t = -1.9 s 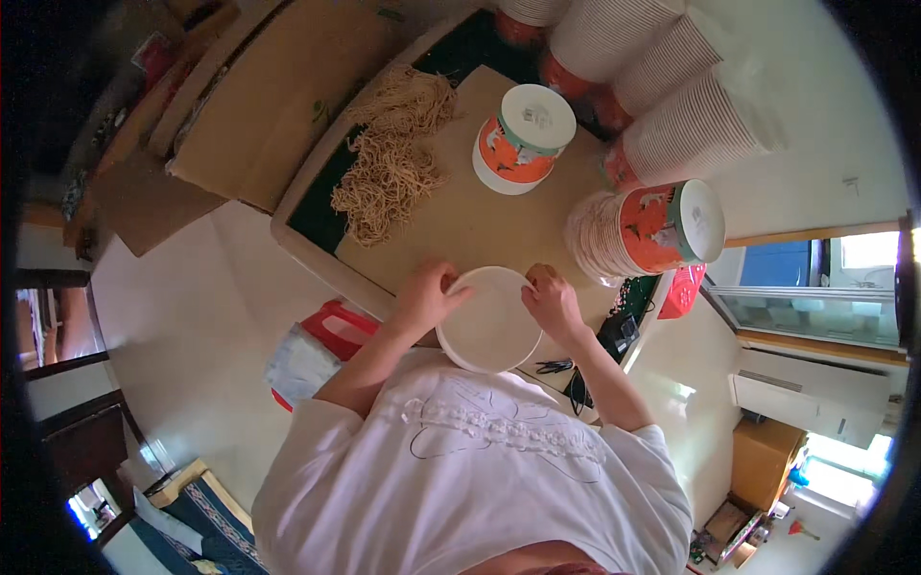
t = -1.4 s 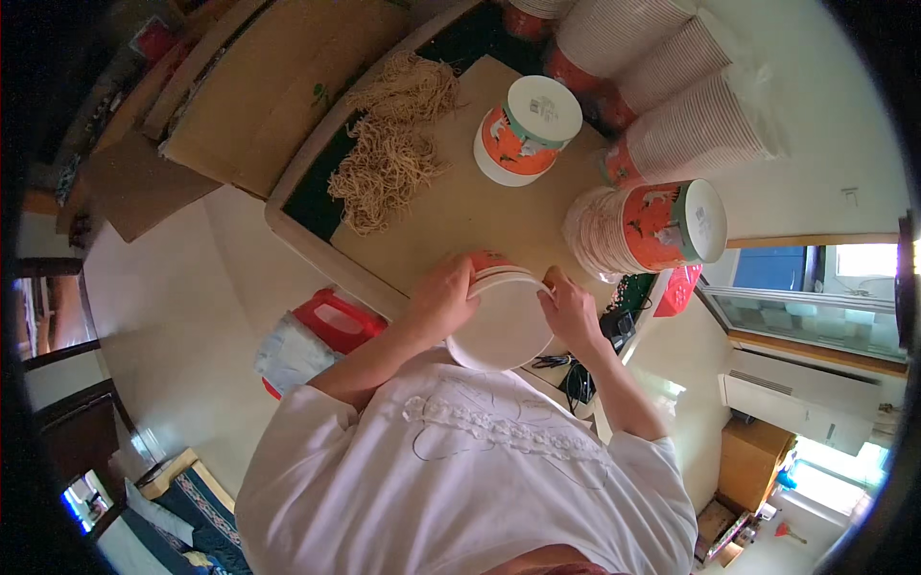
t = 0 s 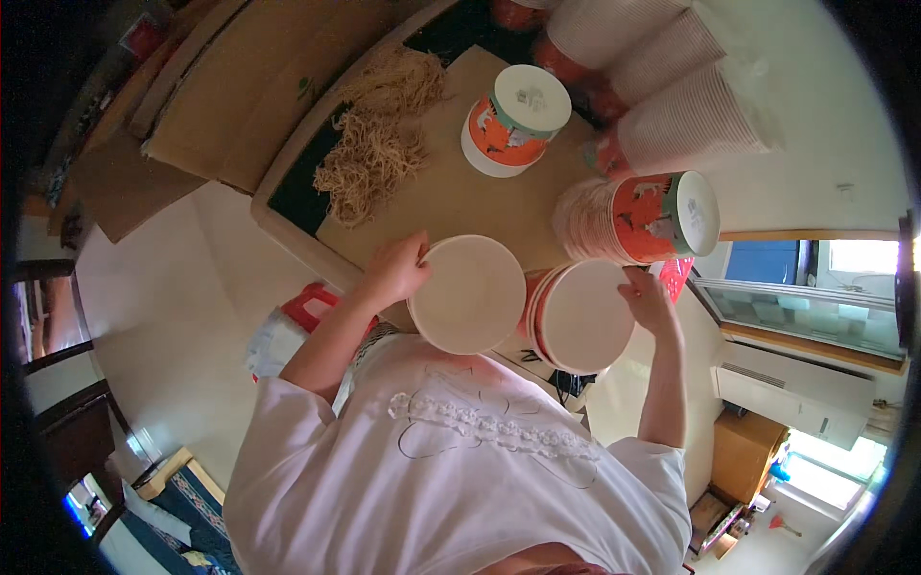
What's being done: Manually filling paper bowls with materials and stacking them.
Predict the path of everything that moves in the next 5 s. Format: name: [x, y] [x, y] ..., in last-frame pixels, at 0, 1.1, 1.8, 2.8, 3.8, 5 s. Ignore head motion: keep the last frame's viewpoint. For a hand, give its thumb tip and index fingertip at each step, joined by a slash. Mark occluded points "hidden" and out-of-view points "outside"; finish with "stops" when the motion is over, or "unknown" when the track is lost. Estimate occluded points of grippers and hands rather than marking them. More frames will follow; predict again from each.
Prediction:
orange paper bowl with white interior: [564, 322] [541, 323] stops
orange paper bowl with white interior: [466, 295] [448, 171] [440, 177] stops
orange paper bowl with white interior: [576, 319] [549, 221] [533, 216] stops
orange paper bowl with white interior: [587, 316] [561, 206] [593, 83] [540, 90] stops
left hand: [422, 267]/[419, 256] [404, 173]/[396, 168] [389, 168]/[377, 164] [352, 196]/[350, 194] [341, 138]/[343, 134] [356, 145]/[354, 146]
right hand: [624, 287]/[620, 271] [611, 204]/[614, 196] [647, 121]/[645, 108] [543, 188]/[545, 182] [571, 283]/[570, 278] [553, 298]/[554, 292]

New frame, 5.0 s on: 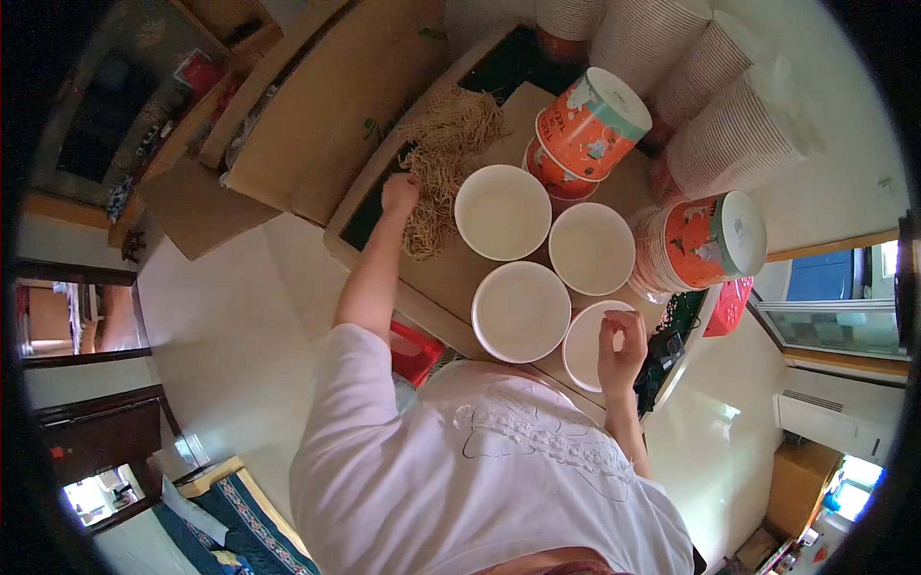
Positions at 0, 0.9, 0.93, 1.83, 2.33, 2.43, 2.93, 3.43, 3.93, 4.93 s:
piece of tan twine: [414, 178] [490, 148] [504, 151] [690, 329] [738, 358] [741, 360] [728, 364] [709, 359] [722, 395] [631, 364]
left hand: [421, 183]/[419, 183] [480, 96]/[487, 92] [492, 99]/[499, 91] [691, 324]/[675, 350] [745, 352]/[725, 369] [745, 355]/[726, 372] [722, 369]/[716, 367] [701, 357]/[702, 357] [607, 390]/[627, 378] [611, 366]/[615, 355]
right hand: [610, 324]/[610, 318] [589, 182]/[603, 134] [580, 158]/[600, 98] [694, 337]/[700, 332] [736, 370]/[745, 366] [740, 373]/[749, 369] [731, 374]/[738, 369] [711, 366]/[716, 361] [753, 411]/[765, 403] [631, 373]/[639, 370]

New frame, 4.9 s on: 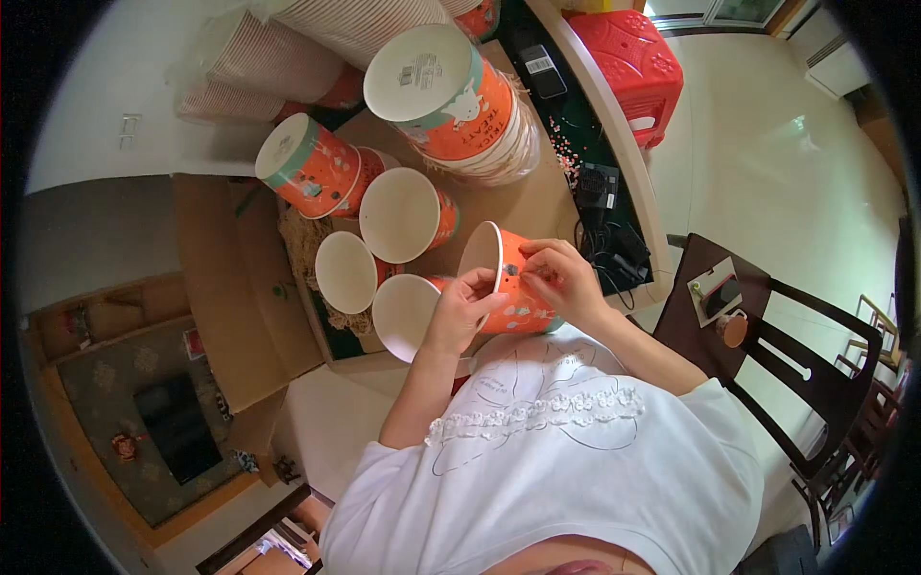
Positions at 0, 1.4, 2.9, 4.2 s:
orange paper bowl with white interior: [507, 280] [492, 261] [495, 260] [492, 253]
piece of tan twine: [520, 273] [525, 262] [524, 253] [528, 250]
left hand: [502, 293]/[503, 278] [518, 264]/[522, 262] [532, 265]/[521, 263] [522, 251]/[527, 253]
right hand: [532, 277]/[534, 269] [535, 267]/[536, 257] [531, 243]/[530, 238] [544, 257]/[529, 247]

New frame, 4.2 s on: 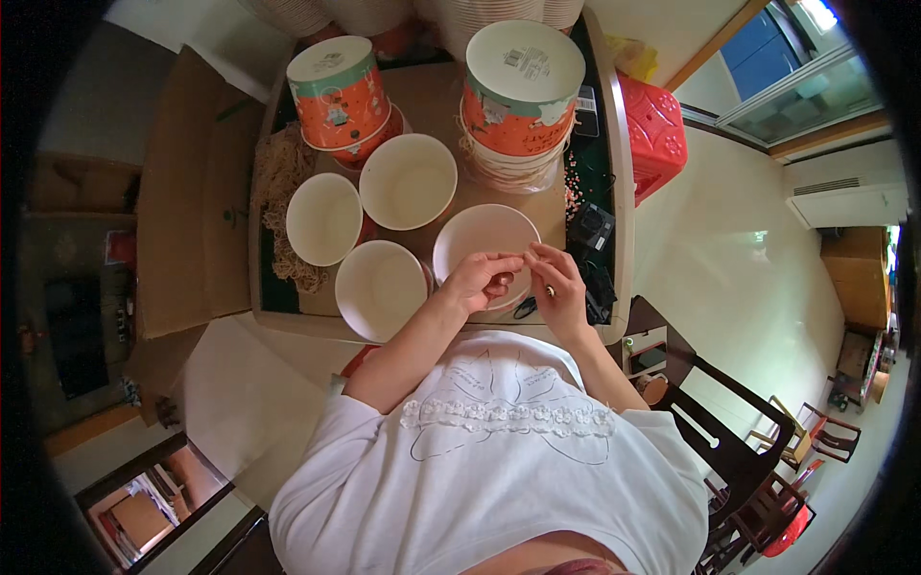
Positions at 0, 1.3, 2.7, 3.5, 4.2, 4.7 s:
piece of tan twine: [524, 260] [518, 262] [508, 248] [522, 268] [507, 257] [510, 259]
left hand: [516, 259]/[520, 262] [512, 261]/[516, 263] [501, 247]/[502, 250] [516, 270]/[516, 267] [499, 255]/[504, 255] [502, 256]/[504, 255]
right hand: [537, 271]/[530, 258] [525, 269]/[528, 260] [515, 255]/[517, 249] [528, 273]/[533, 263] [517, 266]/[518, 258] [516, 269]/[518, 263]

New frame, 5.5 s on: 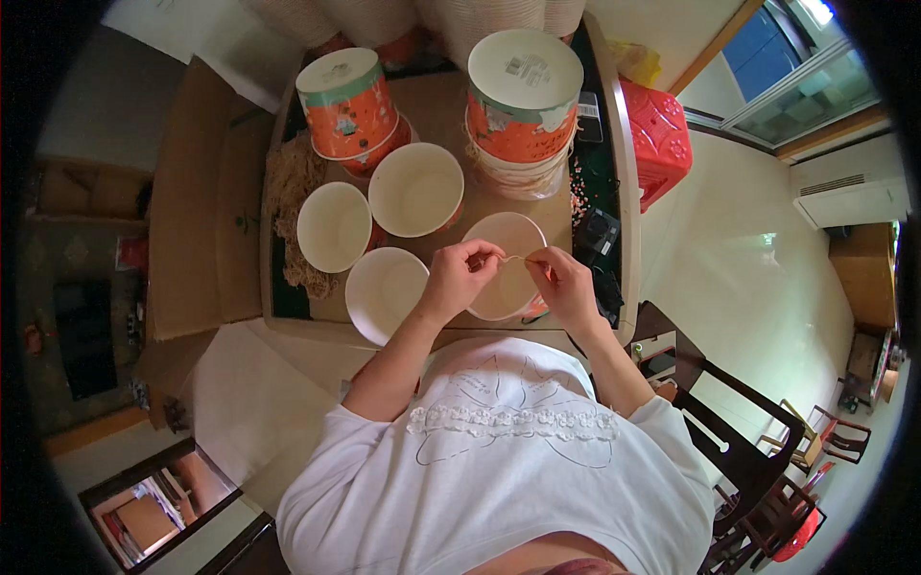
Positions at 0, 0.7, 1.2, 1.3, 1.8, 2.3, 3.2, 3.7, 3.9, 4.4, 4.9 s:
orange paper bowl with white interior: [505, 267] [507, 273] [508, 274] [509, 273] [510, 275] [516, 264] [514, 240] [514, 240] [514, 240] [513, 240] [509, 253]
piece of tan twine: [514, 259] [511, 256] [515, 260] [519, 259] [525, 259] [535, 272] [531, 286] [519, 299] [517, 302] [486, 299] [483, 287]
left hand: [494, 259]/[498, 256] [491, 254]/[489, 249] [504, 244]/[507, 241] [509, 247]/[512, 246] [516, 252]/[515, 252] [521, 272]/[516, 268] [521, 291]/[517, 289] [521, 315]/[517, 311] [520, 320]/[516, 316] [516, 355]/[513, 352] [467, 273]/[464, 274]
right hand: [532, 266]/[534, 259] [534, 267]/[534, 263] [535, 268]/[534, 263] [538, 266]/[535, 262] [530, 273]/[533, 268] [547, 283]/[550, 271] [538, 295]/[540, 281] [528, 313]/[527, 304] [527, 312]/[526, 304] [524, 304]/[521, 297] [510, 313]/[507, 307]

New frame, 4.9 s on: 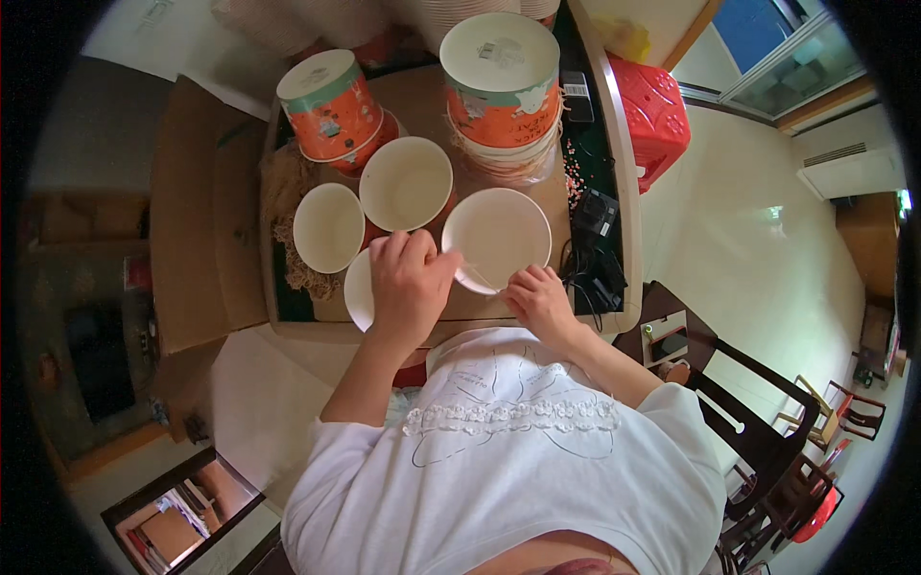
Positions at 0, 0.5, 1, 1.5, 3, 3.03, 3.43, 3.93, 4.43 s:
orange paper bowl with white interior: [497, 241] [512, 232] [522, 247] [503, 241] [509, 228] [508, 228] [513, 226] [519, 225] [522, 224]
piece of tan twine: [475, 279] [530, 275] [549, 250] [535, 244] [503, 248] [503, 248] [508, 245] [514, 241] [517, 241]
left hand: [454, 266]/[452, 268] [534, 289]/[535, 284] [501, 301]/[499, 295] [554, 288]/[552, 265] [520, 263]/[522, 235] [520, 264]/[523, 236] [524, 263]/[527, 240] [534, 264]/[539, 238] [535, 261]/[538, 239]
right hand: [508, 302]/[504, 297] [556, 239]/[537, 250] [600, 183]/[581, 184] [589, 204]/[576, 207] [538, 244]/[536, 231] [540, 244]/[538, 230] [540, 249]/[540, 243] [545, 238]/[548, 238] [549, 247]/[555, 235]

